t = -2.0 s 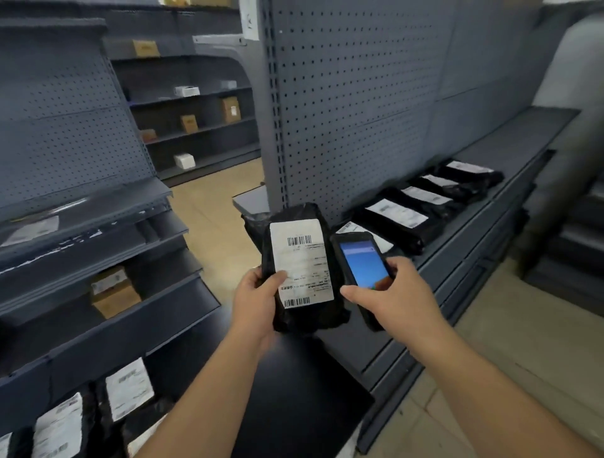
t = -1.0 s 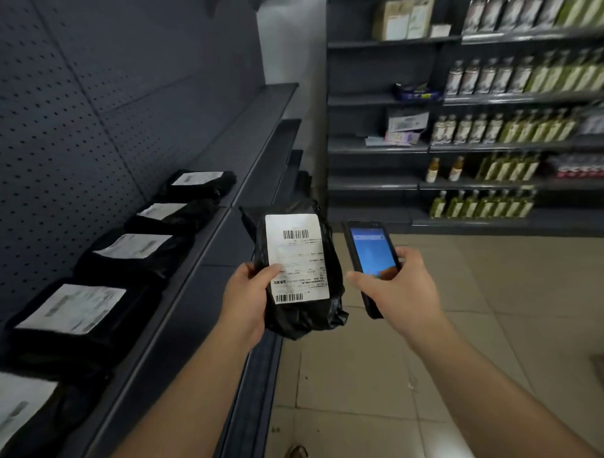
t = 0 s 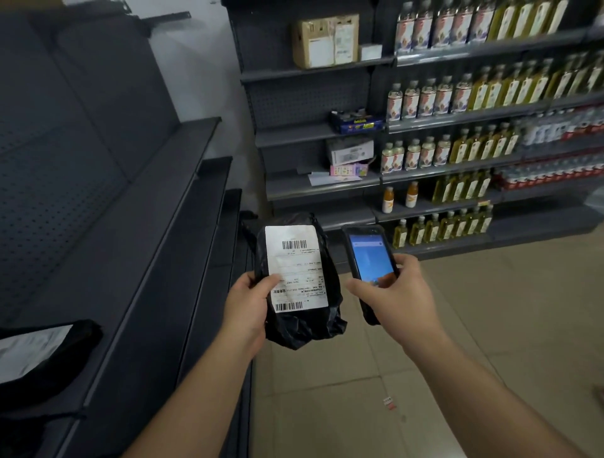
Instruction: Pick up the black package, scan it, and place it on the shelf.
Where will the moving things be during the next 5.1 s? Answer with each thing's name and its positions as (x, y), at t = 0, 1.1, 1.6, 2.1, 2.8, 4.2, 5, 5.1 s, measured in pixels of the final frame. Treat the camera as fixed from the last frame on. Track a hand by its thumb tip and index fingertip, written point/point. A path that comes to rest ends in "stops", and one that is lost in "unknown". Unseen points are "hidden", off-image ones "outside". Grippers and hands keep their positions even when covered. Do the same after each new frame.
handheld scanner phone: (371, 263) (194, 177) (115, 189) (84, 216) (84, 219) outside hidden hidden
crumpled black package with white label: (297, 275) (178, 208) (112, 235) (83, 273) (81, 281) hidden hidden hidden
left hand: (280, 278)/(277, 275) (166, 212)/(165, 213) (99, 241)/(96, 245) (64, 283)/(65, 286) (46, 282)/(7, 304) unknown
right hand: (349, 278)/(390, 253) (182, 187)/(203, 171) (111, 203)/(122, 186) (85, 226)/(87, 214) (87, 228)/(85, 218) outside unknown

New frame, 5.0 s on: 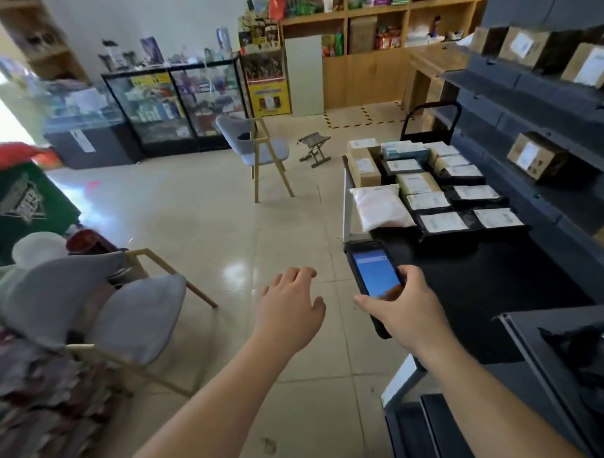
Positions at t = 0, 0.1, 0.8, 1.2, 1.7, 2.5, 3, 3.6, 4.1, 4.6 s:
handheld scanner phone: (376, 277) (362, 258) (323, 171) (340, 139) (379, 135) (449, 192) (462, 217) (461, 229) (458, 233) (455, 230)
long black package with white label: (444, 225) (444, 225) (444, 225) (444, 225) (444, 225) (444, 225) (444, 225) (447, 228) (451, 232) (456, 225)
left hand: (320, 294)/(313, 270) (312, 277)/(304, 255) (288, 184)/(287, 174) (306, 143)/(303, 136) (352, 138)/(354, 132) (421, 180)/(428, 179) (433, 205)/(434, 206) (448, 224)/(437, 225) (453, 224)/(444, 230) (454, 221)/(447, 219)
right hand: (357, 293)/(395, 266) (345, 274)/(381, 250) (309, 177)/(337, 169) (328, 144)/(350, 139) (365, 138)/(388, 137) (431, 186)/(454, 202) (445, 209)/(468, 228) (447, 219)/(468, 241) (444, 222)/(464, 245) (441, 219)/(460, 243)

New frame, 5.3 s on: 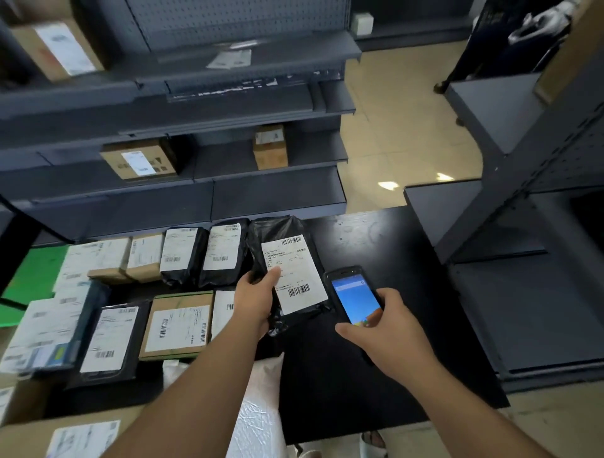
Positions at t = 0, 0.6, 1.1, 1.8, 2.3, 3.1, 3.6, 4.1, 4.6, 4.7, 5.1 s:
handheld scanner phone: (356, 299) (404, 286) (375, 332) (355, 353) (407, 328) outside hidden hidden hidden hidden hidden
long black package with white label: (291, 271) (292, 255) (258, 219) (241, 225) (288, 227) outside outside outside outside outside hidden
left hand: (280, 267)/(263, 272) (279, 260)/(273, 257) (244, 224)/(228, 210) (225, 226)/(204, 210) (273, 230)/(262, 215) outside outside outside unknown
right hand: (339, 325)/(371, 293) (392, 328)/(419, 280) (371, 392)/(394, 323) (342, 425)/(376, 325) (378, 381)/(426, 326) outside unknown

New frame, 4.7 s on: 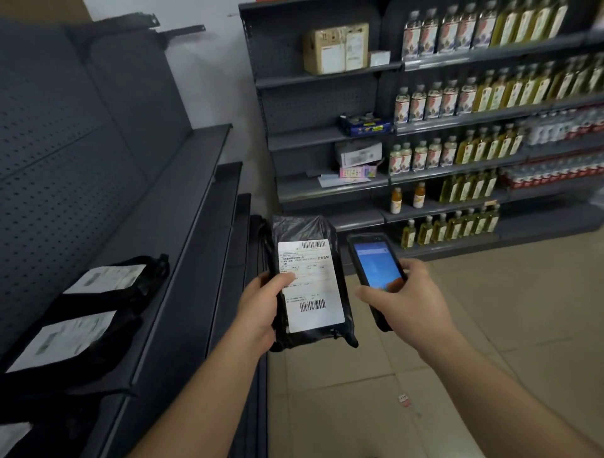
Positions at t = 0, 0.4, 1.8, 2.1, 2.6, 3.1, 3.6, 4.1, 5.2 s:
handheld scanner phone: (377, 268) (368, 192) (213, 154) (182, 164) (143, 184) (130, 185) (135, 183) (133, 198) outside
long black package with white label: (310, 281) (314, 224) (190, 183) (166, 198) (143, 228) (140, 234) (144, 224) (159, 211) hidden
left hand: (294, 277)/(289, 272) (304, 212)/(298, 212) (181, 178)/(179, 184) (158, 199)/(157, 204) (128, 232)/(135, 236) (123, 239)/(130, 245) (115, 229)/(116, 241) (126, 224)/(109, 236) outside
right hand: (358, 286)/(396, 259) (355, 200)/(381, 187) (210, 159)/(216, 153) (182, 170)/(183, 165) (146, 192)/(144, 185) (136, 192)/(131, 186) (142, 188)/(134, 184) (145, 202)/(128, 200) outside

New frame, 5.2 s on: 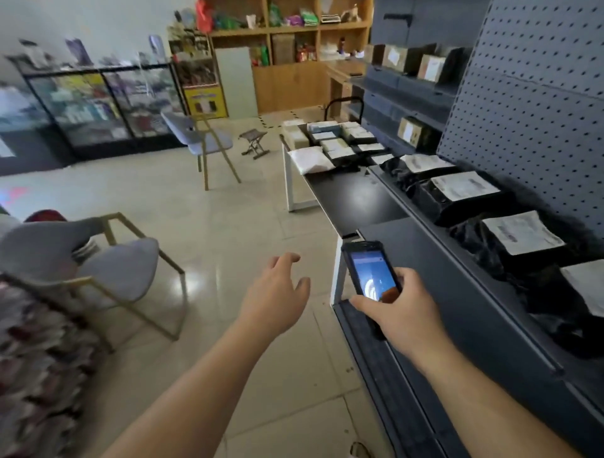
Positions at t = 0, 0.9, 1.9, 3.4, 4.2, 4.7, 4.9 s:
handheld scanner phone: (372, 277) (258, 161) (254, 114) (348, 123) (374, 146) (380, 155) (381, 158)
left hand: (305, 273)/(296, 253) (227, 176)/(219, 170) (232, 121)/(227, 118) (334, 122)/(339, 122) (367, 146)/(369, 147) (379, 159)/(375, 157) (383, 162)/(375, 158)
right hand: (352, 297)/(384, 276) (251, 169)/(267, 161) (246, 116)/(261, 115) (338, 122)/(351, 129) (366, 142)/(377, 151) (372, 151)/(383, 160) (373, 153)/(384, 163)

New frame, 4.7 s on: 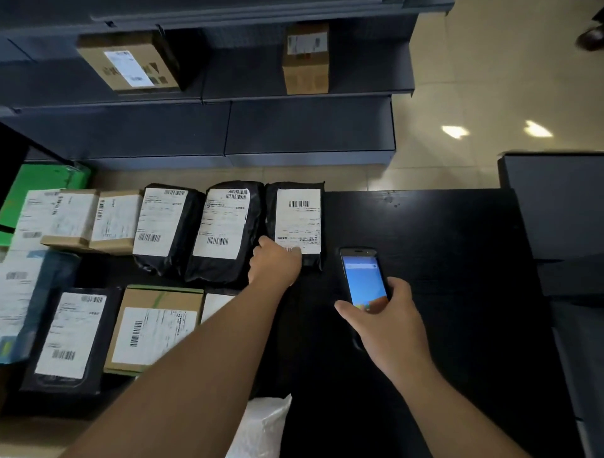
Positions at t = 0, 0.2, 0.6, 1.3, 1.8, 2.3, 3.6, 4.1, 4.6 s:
handheld scanner phone: (363, 281) (364, 280) (369, 289) (395, 322) (408, 402) outside hidden hidden hidden
small black package with white label: (296, 222) (297, 221) (304, 228) (313, 252) (279, 275) (232, 344) (189, 371) outside hidden
left hand: (296, 246)/(267, 244) (305, 238)/(262, 239) (316, 247)/(282, 250) (310, 269)/(298, 263) (266, 331)/(263, 303) (201, 436)/(198, 393) outside/(132, 433) outside unknown
right hand: (338, 302)/(378, 280) (339, 298)/(378, 278) (345, 308)/(384, 288) (365, 358)/(410, 315) outside/(435, 376) outside unknown

